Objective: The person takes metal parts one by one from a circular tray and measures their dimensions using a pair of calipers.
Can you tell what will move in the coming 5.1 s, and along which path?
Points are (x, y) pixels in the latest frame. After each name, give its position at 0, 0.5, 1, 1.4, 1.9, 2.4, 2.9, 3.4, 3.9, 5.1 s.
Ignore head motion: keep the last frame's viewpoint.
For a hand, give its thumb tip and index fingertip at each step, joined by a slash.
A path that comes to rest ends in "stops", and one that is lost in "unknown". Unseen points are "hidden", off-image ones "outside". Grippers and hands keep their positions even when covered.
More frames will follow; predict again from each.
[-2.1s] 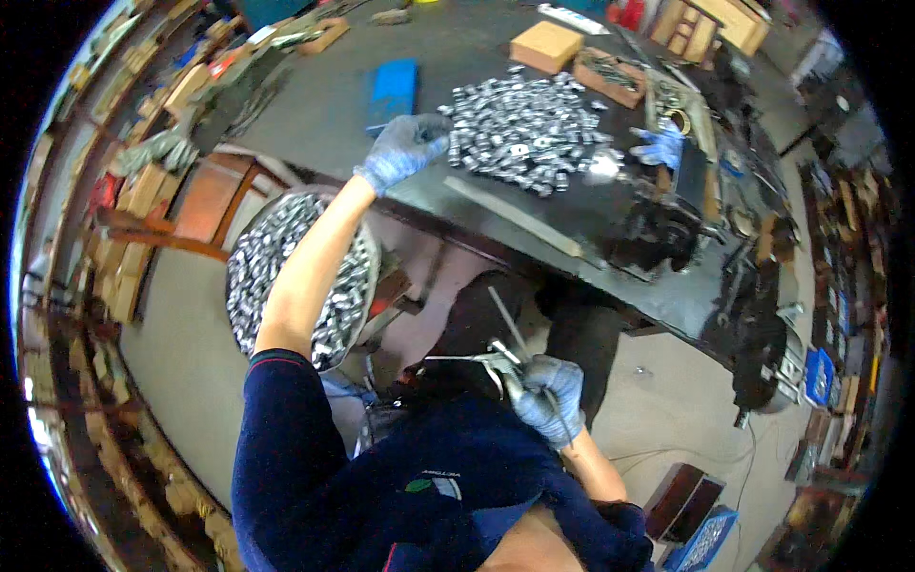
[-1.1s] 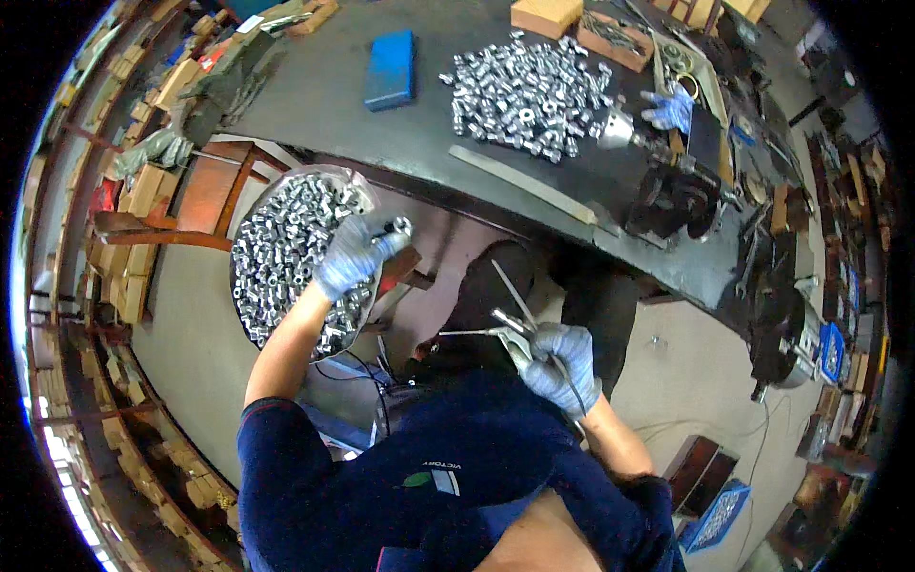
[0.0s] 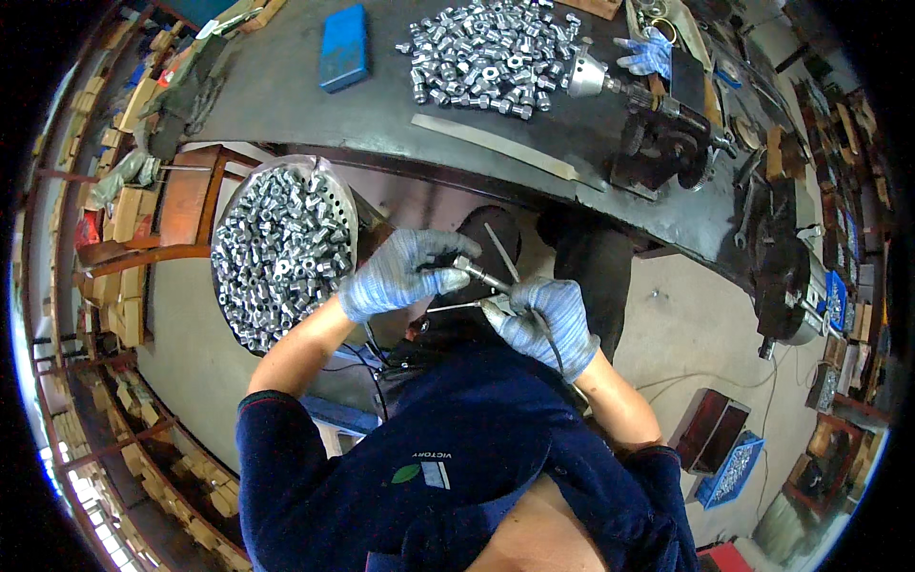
thin metal file: (525, 295) (522, 324) (502, 306) (536, 305) (528, 306) (524, 309) (519, 307) (523, 303) (522, 303) (539, 301)
cylindrical metal plug gauge: (496, 285) (485, 327) (458, 287) (504, 297) (501, 300) (496, 302) (487, 300) (487, 292) (490, 291) (509, 295)
small steel fitting: (463, 265) (433, 239) (458, 241) (486, 82) hidden hidden hidden hidden hidden hidden
small steel fitting: hidden hidden hidden hidden hidden hidden (409, 270) (450, 271) (461, 274) (473, 148)
left hand: (465, 280)/(473, 254) (437, 243)/(440, 228) (457, 247)/(459, 230) (486, 94)/(478, 77) (350, 146)/(348, 133) (337, 203)/(329, 197) (402, 251)/(417, 239) (438, 257)/(460, 265) (465, 288)/(472, 265) (479, 157)/(475, 144)
right hand: (484, 313)/(515, 318) (490, 364)/(533, 359) (460, 315)/(491, 322) (496, 322)/(533, 336) (495, 327)/(525, 335) (490, 331)/(521, 334) (483, 329)/(520, 333) (482, 322)/(519, 328) (482, 322)/(516, 325) (499, 321)/(531, 333)

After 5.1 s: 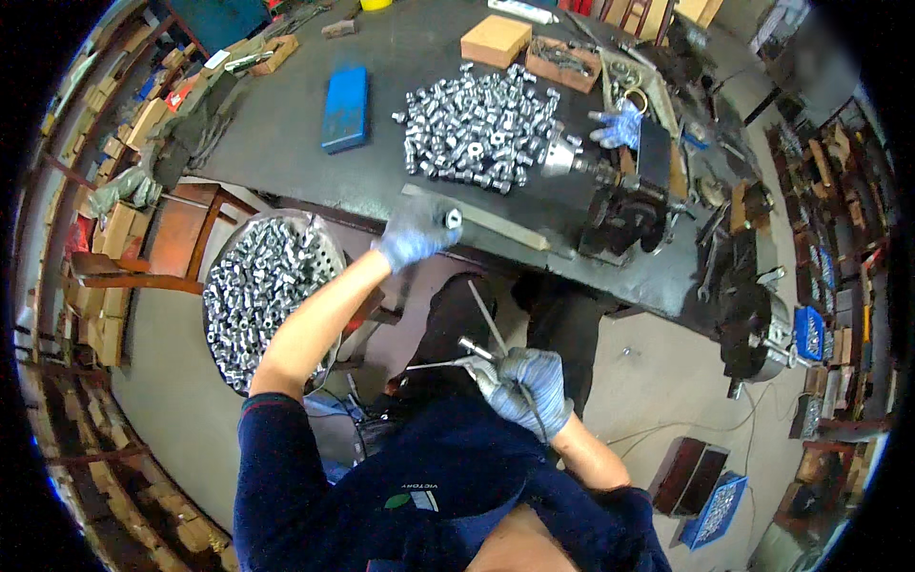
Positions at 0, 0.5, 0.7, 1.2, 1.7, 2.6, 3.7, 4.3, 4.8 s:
thin metal file: (509, 357) (507, 364) (496, 363) (511, 366) (497, 363) (495, 362) (486, 378) (457, 385) (455, 380)
cylindrical metal plug gauge: (482, 353) (484, 361) (474, 359) (488, 359) (467, 357) (462, 353) (447, 373) (420, 379) (418, 377)
small steel fitting: hidden hidden hidden hidden (425, 336) (432, 337) (415, 313) (377, 305) (385, 308)
left hand: (457, 228)/(454, 215) (383, 184)/(387, 163) (307, 250)/(305, 235) (318, 239)/(310, 238) (412, 322)/(437, 330) (436, 349)/(440, 327) (419, 311)/(422, 302) (384, 306)/(383, 296) (390, 313)/(390, 299)
right hand: (473, 376)/(502, 386) (488, 380)/(507, 391) (477, 381)/(500, 388) (489, 378)/(509, 387) (462, 382)/(495, 387) (458, 377)/(492, 385) (449, 397)/(482, 401) (418, 405)/(438, 400) (421, 408)/(443, 404)

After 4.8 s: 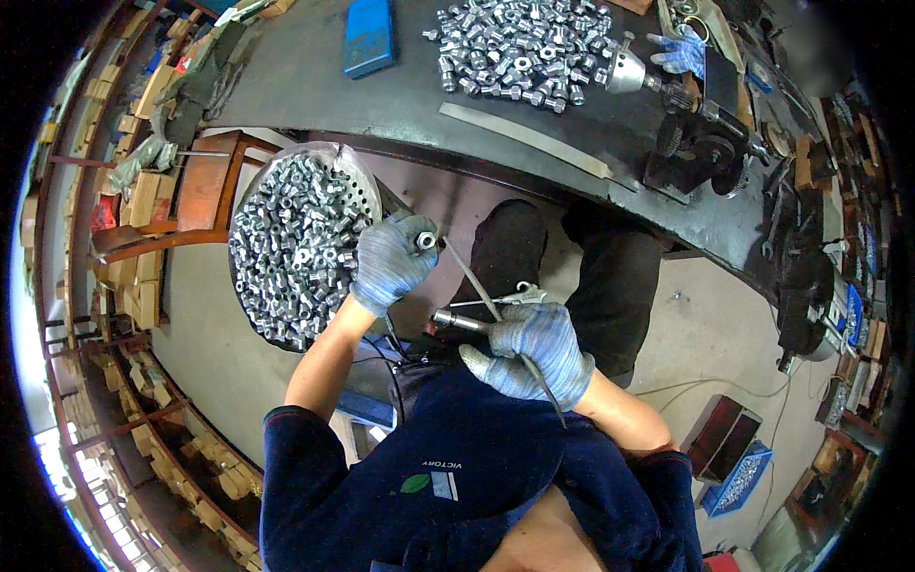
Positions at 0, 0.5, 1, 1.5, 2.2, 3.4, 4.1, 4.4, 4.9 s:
thin metal file: (506, 327) (510, 304) (534, 320) (566, 316) (567, 307) (555, 313) (548, 306) (562, 304) (547, 330)
cylindrical metal plug gauge: (463, 323) (462, 298) (501, 323) (538, 311) (548, 304) (526, 302) (518, 295) (530, 291) (504, 324)
small steel fitting: (426, 240) (450, 253) (430, 209) (485, 130) hidden hidden hidden hidden hidden
small steel fitting: hidden hidden hidden hidden hidden (465, 266) (491, 280) (483, 262) (467, 251)
left hand: (432, 246)/(432, 230) (451, 260)/(457, 242) (445, 218)/(438, 211) (496, 142)/(490, 125) (346, 155)/(345, 138) (439, 261)/(468, 249) (493, 274)/(495, 273) (486, 275)/(490, 253) (471, 258)/(478, 236)
right hand: (465, 360)/(491, 355) (467, 325)/(498, 326) (504, 358)/(539, 362) (534, 336)/(568, 349) (545, 328)/(570, 340) (522, 332)/(558, 341) (505, 324)/(545, 331) (525, 316)/(555, 327) (508, 359)/(543, 359)

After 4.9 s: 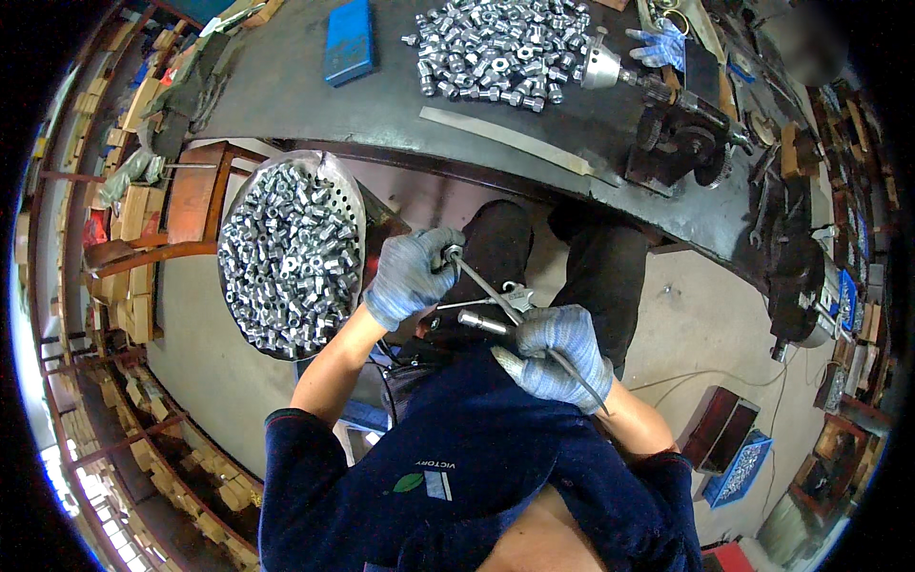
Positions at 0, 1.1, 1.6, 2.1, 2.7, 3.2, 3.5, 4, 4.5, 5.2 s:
thin metal file: (530, 329) (561, 305) (555, 307) (535, 305) (523, 300) (531, 289) (537, 316) (501, 316) (504, 315) (505, 299)
cylindrical metal plug gauge: (488, 325) (539, 298) (532, 295) (507, 299) (490, 289) (498, 279) (502, 314) (459, 311) (461, 312) (460, 285)
small steel fitting: hidden hidden hidden (398, 231) (453, 277) (466, 260) (425, 235) (442, 248) (403, 223) (456, 242)
left hand: (454, 260)/(460, 238) (361, 133)/(360, 112) (327, 197)/(321, 192) (398, 242)/(406, 221) (465, 294)/(474, 270) (474, 273)/(480, 251) (431, 237)/(435, 223) (442, 246)/(440, 242) (410, 228)/(405, 222) (455, 245)/(453, 234)
right hand: (493, 359)/(528, 358) (536, 321)/(560, 331) (527, 320)/(553, 328) (507, 328)/(539, 334) (480, 320)/(518, 322) (495, 309)/(525, 314) (504, 346)/(544, 349) (460, 339)/(497, 345) (463, 342)/(507, 345) (470, 309)/(501, 316)

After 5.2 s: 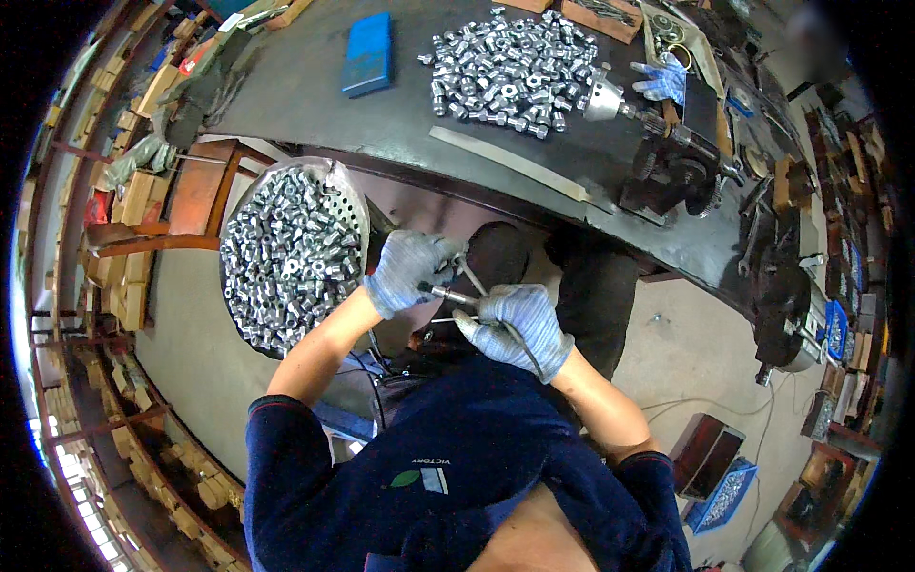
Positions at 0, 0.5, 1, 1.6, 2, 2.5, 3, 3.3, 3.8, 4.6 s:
thin metal file: (499, 313) (572, 314) (554, 312) (544, 322) (540, 324) (535, 324) (529, 320) (534, 321) (518, 343) (548, 322)
cylindrical metal plug gauge: (457, 297) (546, 305) (535, 306) (523, 313) (514, 316) (504, 312) (497, 310) (500, 309) (481, 343) (522, 313)
small steel fitting: hidden hidden hidden hidden (378, 252) (460, 290) (469, 292) (469, 290) (442, 270) (532, 109)
left hand: (454, 260)/(453, 250) (506, 75)/(501, 60) (341, 210)/(341, 194) (353, 245)/(349, 234) (377, 244)/(380, 241) (444, 279)/(468, 293) (473, 304)/(478, 284) (476, 301)/(482, 282) (443, 272)/(450, 259) (532, 119)/(521, 104)
right hand: (465, 321)/(495, 329) (536, 327)/(565, 344) (532, 324)/(555, 338) (520, 334)/(545, 347) (515, 336)/(539, 347) (498, 338)/(529, 346) (492, 336)/(522, 342) (502, 332)/(528, 342) (484, 374)/(521, 377) (518, 332)/(542, 350)

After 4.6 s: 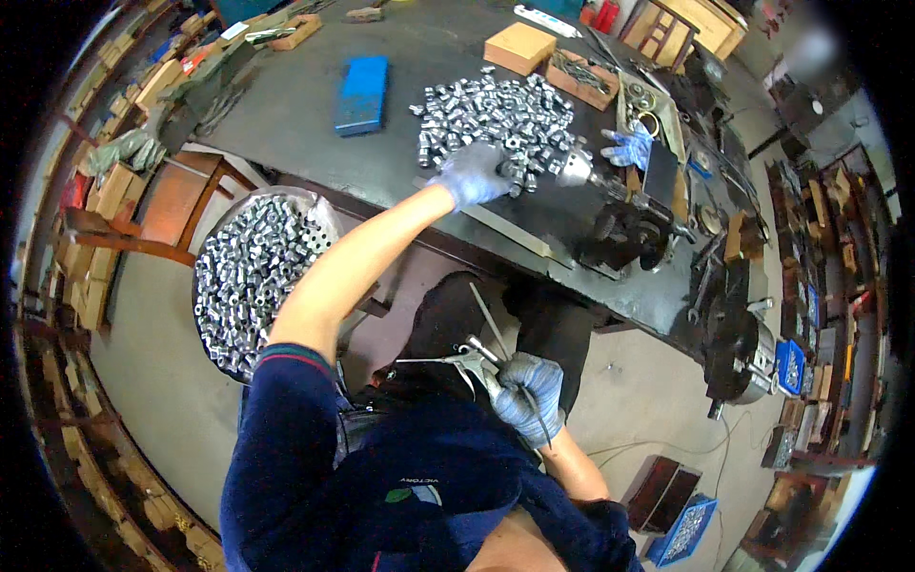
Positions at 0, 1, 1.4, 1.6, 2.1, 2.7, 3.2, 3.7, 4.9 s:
thin metal file: (510, 363) (508, 364) (493, 365) (493, 359) (489, 359) (514, 353) (485, 364) (522, 354) (508, 366)
cylindrical metal plug gauge: (488, 355) (486, 354) (465, 356) (463, 350) (461, 346) (488, 345) (443, 351) (497, 344) (484, 356)
small steel fitting: hidden hidden (378, 287) (407, 307) (432, 333) (414, 282) (428, 302) (478, 185) hidden
left hand: (507, 179)/(498, 164) (326, 256)/(326, 247) (383, 296)/(388, 279) (411, 320)/(417, 305) (437, 345)/(451, 326) (426, 298)/(429, 282) (431, 309)/(436, 295) (477, 190)/(476, 177) (326, 249)/(328, 235)
right hand: (483, 371)/(505, 388) (481, 378)/(506, 390) (462, 382)/(493, 388) (456, 375)/(490, 383) (449, 368)/(477, 374) (478, 369)/(504, 378) (443, 374)/(474, 383) (489, 363)/(514, 379) (484, 378)/(505, 389)

